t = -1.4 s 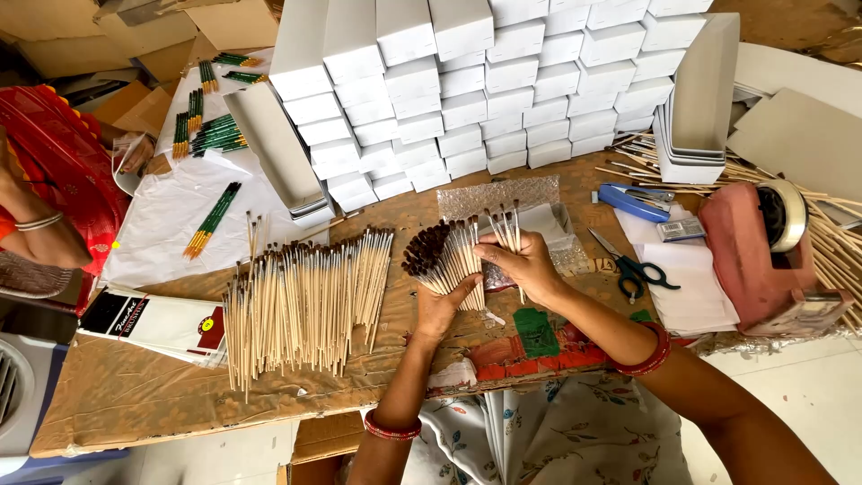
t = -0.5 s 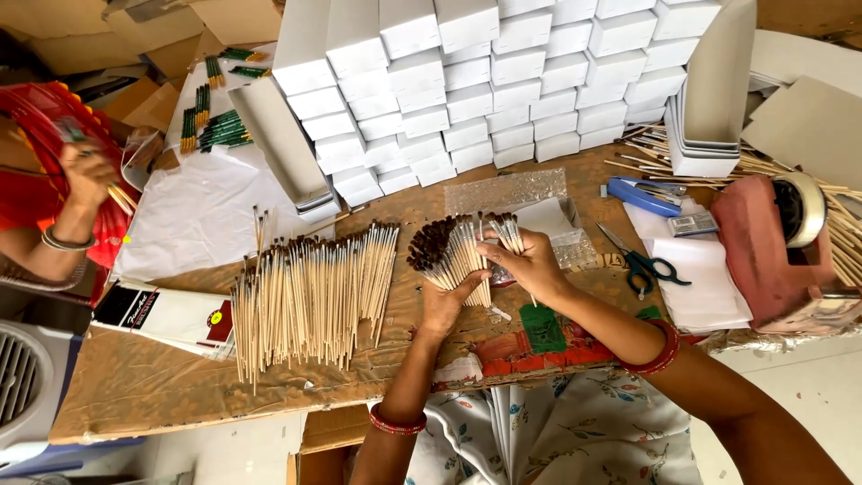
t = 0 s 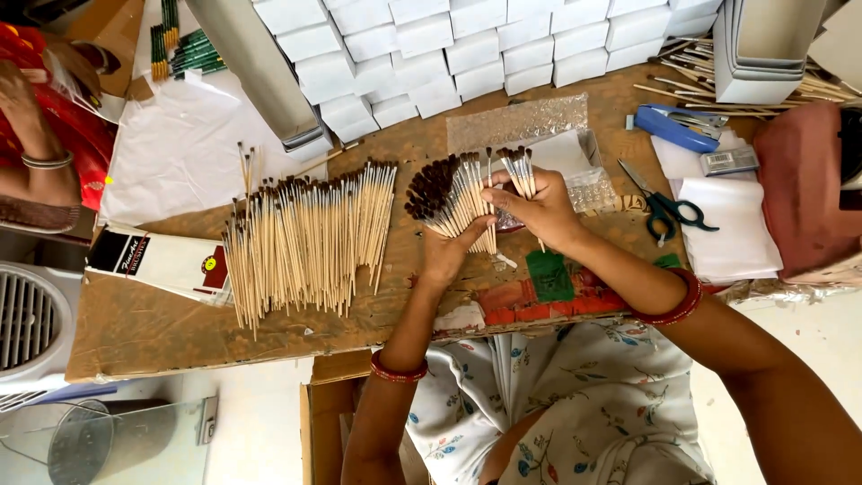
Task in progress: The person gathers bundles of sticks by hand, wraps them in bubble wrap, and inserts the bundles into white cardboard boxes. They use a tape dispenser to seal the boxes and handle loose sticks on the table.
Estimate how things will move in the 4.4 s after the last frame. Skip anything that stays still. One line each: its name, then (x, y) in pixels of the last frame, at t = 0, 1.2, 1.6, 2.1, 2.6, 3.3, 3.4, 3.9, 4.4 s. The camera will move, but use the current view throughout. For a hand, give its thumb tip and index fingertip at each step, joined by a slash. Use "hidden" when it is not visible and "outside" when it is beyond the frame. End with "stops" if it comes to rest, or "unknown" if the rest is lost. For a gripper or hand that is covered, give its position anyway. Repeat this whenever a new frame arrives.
large bundle of wooden paintbrushes: (453, 201) (443, 190) (442, 188) (464, 188) (466, 183) (465, 191) (473, 189) (457, 190) (451, 185)
small bunch of wooden paintbrushes: (523, 182) (519, 161) (535, 131) hidden hidden hidden hidden hidden hidden
left hand: (491, 218)/(481, 198) (475, 206)/(470, 197) (475, 203)/(470, 195) (492, 221)/(489, 203) (489, 219)/(486, 201) (485, 217)/(485, 199) (488, 218)/(489, 203) (487, 212)/(484, 197) (483, 203)/(474, 180)
right hand: (492, 195)/(489, 183) (512, 179)/(527, 175) (505, 141)/(491, 139) (487, 184)/(475, 142) (480, 185)/(464, 171) (515, 171)/(511, 168) (518, 183)/(513, 175) (499, 161)/(493, 149) (484, 179)/(480, 165)

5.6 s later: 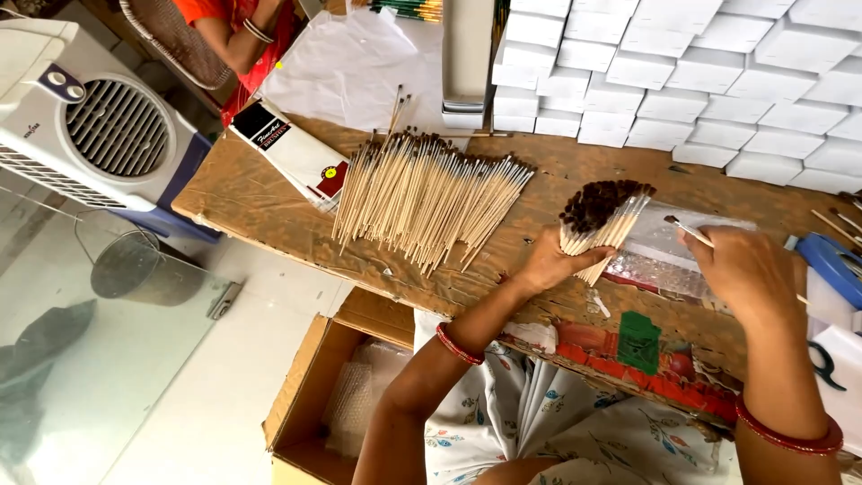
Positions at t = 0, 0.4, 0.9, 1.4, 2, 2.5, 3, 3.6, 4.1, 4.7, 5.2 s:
large bundle of wooden paintbrushes: (601, 222) (611, 225) (616, 228) (614, 225) (616, 226) (614, 226) (569, 213) (570, 210) stops
single wooden paintbrush: (711, 244) (699, 239) (695, 244) (697, 247) (702, 250) (710, 244) (671, 218) hidden hidden hidden hidden
bubble wrap sheet: (671, 248) (680, 224) (684, 225) (684, 227) (687, 222) (680, 236) (663, 215) (662, 239) (662, 215) (681, 218) (681, 218)
left hand: (608, 255)/(604, 243) (617, 259)/(608, 248) (619, 263)/(613, 245) (618, 261)/(607, 252) (620, 262)/(611, 246) (620, 260)/(612, 250) (594, 241)/(593, 218) (591, 239)/(596, 227) (594, 241)/(598, 228) (604, 246)/(602, 233) (603, 241)/(601, 232)
right hand: (681, 237)/(694, 247) (675, 233)/(666, 211) (669, 241)/(649, 225) (664, 244)/(649, 230) (666, 247)/(651, 228) (663, 247)/(653, 232) (632, 221)/(621, 205) (667, 210)/(664, 192) (663, 225)/(656, 217) (661, 197)/(643, 191) (657, 201)/(642, 193)

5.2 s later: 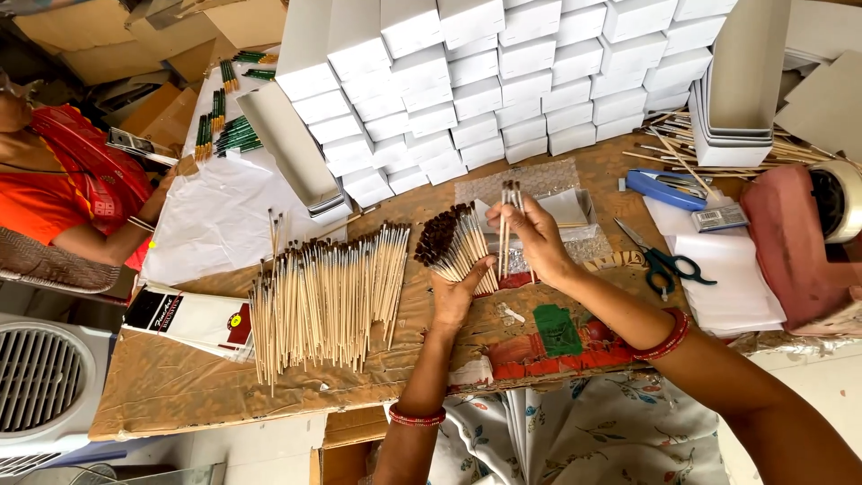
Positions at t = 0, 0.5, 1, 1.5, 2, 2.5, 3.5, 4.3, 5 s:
large bundle of wooden paintbrushes: (455, 247) (461, 246) (458, 244) (454, 245) (452, 243) (458, 218) (451, 240) (447, 242) (447, 245)
small bunch of wooden paintbrushes: (512, 226) (521, 226) (522, 223) (518, 225) (519, 224) (533, 208) (545, 207) stops
left hand: (490, 261)/(485, 253) (497, 262)/(490, 254) (496, 261)/(489, 248) (489, 260)/(486, 251) (489, 257)/(481, 247) (488, 245)/(486, 233) (485, 254)/(479, 236) stops
right hand: (504, 214)/(492, 211) (513, 214)/(500, 206) (500, 223)/(491, 213) (504, 218)/(495, 212) (498, 222)/(491, 211) (513, 209)/(514, 216) (489, 213)/(482, 206) (481, 228)/(473, 224) (478, 236)/(473, 226)

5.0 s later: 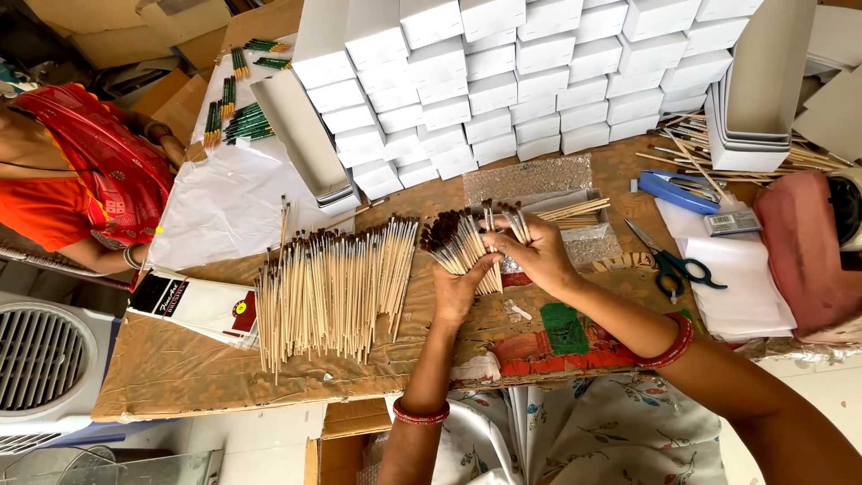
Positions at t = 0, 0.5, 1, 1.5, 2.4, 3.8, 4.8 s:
large bundle of wooden paintbrushes: (459, 247) (457, 246) (460, 243) (457, 243) (456, 242) (441, 254) (449, 244)
small bunch of wooden paintbrushes: (519, 229) (510, 230) (511, 228) (514, 228) (509, 229) (531, 225) (579, 208)
left hand: (496, 257)/(488, 241) (491, 256)/(489, 244) (494, 257)/(489, 243) (485, 254)/(485, 246) (490, 254)/(486, 241) (473, 253)/(476, 244) (475, 248)/(476, 245)
right hand: (493, 239)/(488, 228) (492, 238)/(485, 230) (492, 241)/(486, 232) (494, 236)/(487, 230) (490, 238)/(483, 228) (504, 233)/(498, 222) (555, 165)/(561, 141)

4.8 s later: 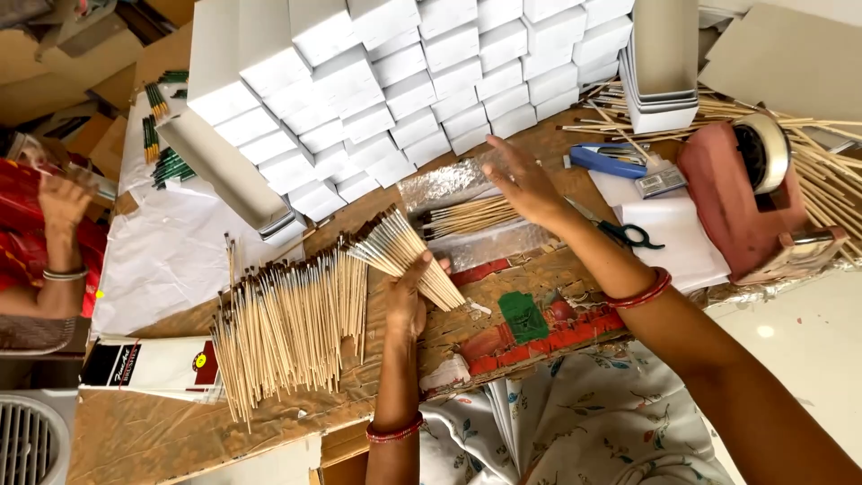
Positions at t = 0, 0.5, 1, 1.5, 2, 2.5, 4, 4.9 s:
large bundle of wooden paintbrushes: (403, 255) (434, 235) (420, 241) (426, 243) (429, 241) (422, 245) (423, 246) (432, 242)
bunch of wooden paintbrushes: hidden hidden hidden (473, 212) (471, 214) (493, 202) (479, 209) (487, 205)
left hand: (428, 255)/(430, 250) (460, 250)/(463, 241) (446, 245)/(444, 233) (457, 248)/(456, 236) (456, 245)/(453, 233) (459, 247)/(446, 228) (448, 246)/(446, 235) (448, 241)/(451, 235)
right hand: (490, 160)/(492, 135) (462, 201)/(446, 192) (449, 225)/(440, 218) (459, 217)/(449, 209) (455, 228)/(446, 221) (481, 201)/(473, 192) (466, 207)/(455, 202) (474, 209)/(466, 206)

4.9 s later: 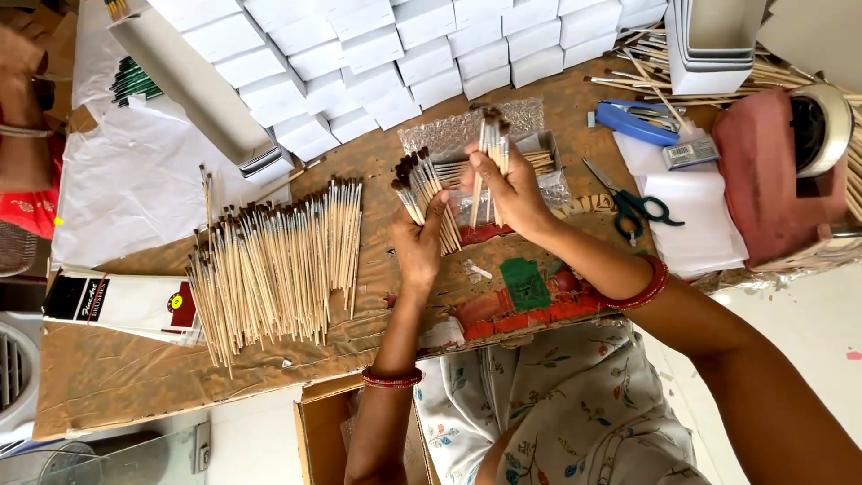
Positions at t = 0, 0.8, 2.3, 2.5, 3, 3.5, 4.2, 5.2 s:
large bundle of wooden paintbrushes: (423, 195) (426, 201) (420, 201) (417, 199) (413, 203) (410, 207) (411, 199) (409, 183)
bunch of wooden paintbrushes: (490, 159) (492, 166) (485, 169) (465, 171) (483, 180) (470, 177) (463, 189) (450, 183)
left hand: (442, 196)/(445, 189) (446, 201)/(448, 187) (445, 204)/(445, 198) (437, 203)/(438, 191) (427, 204)/(430, 193) (426, 199)/(429, 182) (420, 193)/(433, 178) (419, 190)/(423, 162)
right hand: (475, 162)/(466, 157) (477, 166)/(473, 126) (464, 169)/(455, 161) (439, 175)/(434, 166) (453, 180)/(449, 170) (451, 178)/(440, 160) (436, 208)/(434, 201) (432, 204)/(427, 191)

